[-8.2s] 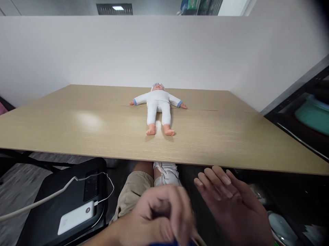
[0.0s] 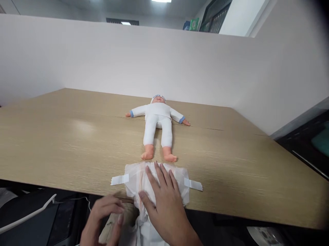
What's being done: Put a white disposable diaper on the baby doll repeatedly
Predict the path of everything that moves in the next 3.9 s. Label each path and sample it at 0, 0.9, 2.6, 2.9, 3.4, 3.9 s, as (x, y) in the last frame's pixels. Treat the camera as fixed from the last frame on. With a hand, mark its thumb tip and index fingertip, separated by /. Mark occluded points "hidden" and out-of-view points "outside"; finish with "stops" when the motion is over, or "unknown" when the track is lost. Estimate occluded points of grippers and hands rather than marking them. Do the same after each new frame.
baby doll in white outfit: (158, 115) (158, 115) (156, 107) (156, 108) (158, 113) (157, 115)
white disposable diaper: (152, 202) (149, 197) (151, 137) stops
left hand: (118, 214)/(120, 211) (162, 153)/(168, 153) (165, 117)/(170, 108) (166, 122)/(170, 113) (156, 134)/(160, 122) (135, 142)/(145, 140)
right hand: (142, 190)/(146, 168) (141, 192)/(142, 167) (155, 126)/(153, 121) (171, 136)/(170, 127) (169, 132)/(164, 125) (176, 143)/(167, 143)

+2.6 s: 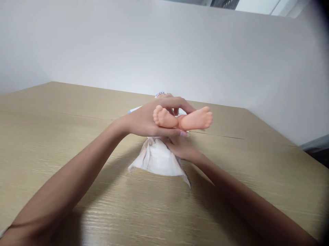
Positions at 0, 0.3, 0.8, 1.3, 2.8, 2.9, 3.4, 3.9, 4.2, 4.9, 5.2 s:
baby doll in white outfit: (167, 114) (169, 116) (170, 123) (165, 122) (164, 119) (164, 125) (163, 141) stops
white disposable diaper: (158, 156) (162, 159) (162, 159) (162, 159) (164, 124) (164, 130) (164, 149) (162, 153) (162, 155) stops
left hand: (186, 136)/(195, 122) (187, 145)/(193, 128) (170, 162)/(174, 139) (135, 160)/(149, 159) (159, 111)/(158, 117) (159, 115)/(157, 121) (156, 116)/(151, 118) (187, 147)/(181, 140) (187, 153)/(182, 136) (187, 154)/(182, 136) (188, 150)/(184, 131)
right hand: (162, 136)/(158, 129) (185, 152)/(183, 138) (186, 152)/(178, 141) (192, 162)/(179, 162) unknown

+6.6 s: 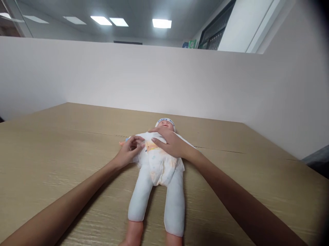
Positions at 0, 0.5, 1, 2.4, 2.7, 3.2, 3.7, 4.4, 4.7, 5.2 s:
left hand: (146, 144)/(144, 141) (138, 151)/(129, 153) (139, 145)/(131, 151) (152, 142)/(150, 143) (149, 144)/(147, 141) (157, 190)/(147, 186) (157, 182)/(149, 184) (153, 178)/(142, 171) (154, 179)/(146, 168) (154, 181)/(149, 172)
right hand: (153, 139)/(147, 132) (148, 148)/(141, 153) (147, 151)/(145, 158) (157, 143)/(162, 142) (163, 145)/(163, 145) (171, 193)/(172, 193) (167, 185)/(167, 186) (170, 180)/(180, 175) (170, 181)/(174, 183) (166, 182)/(170, 184)

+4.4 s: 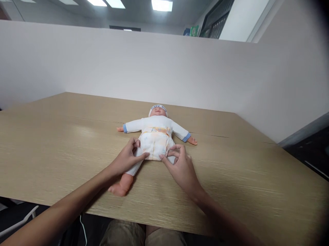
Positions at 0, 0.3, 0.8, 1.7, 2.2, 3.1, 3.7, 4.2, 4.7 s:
baby doll in white outfit: (156, 135) (156, 135) (156, 135) (156, 135) (156, 135) (157, 138) (179, 186) outside outside
left hand: (148, 152)/(139, 148) (149, 153)/(143, 146) (148, 154)/(145, 149) (146, 147)/(144, 147) (143, 149)/(137, 138) (140, 126)/(135, 125) (136, 169)/(136, 164) outside outside
right hand: (161, 154)/(170, 151) (161, 155)/(165, 156) (158, 155)/(162, 158) (161, 154)/(165, 158) (166, 158)/(169, 155) (177, 134)/(180, 130) (194, 159)/(190, 152) outside outside

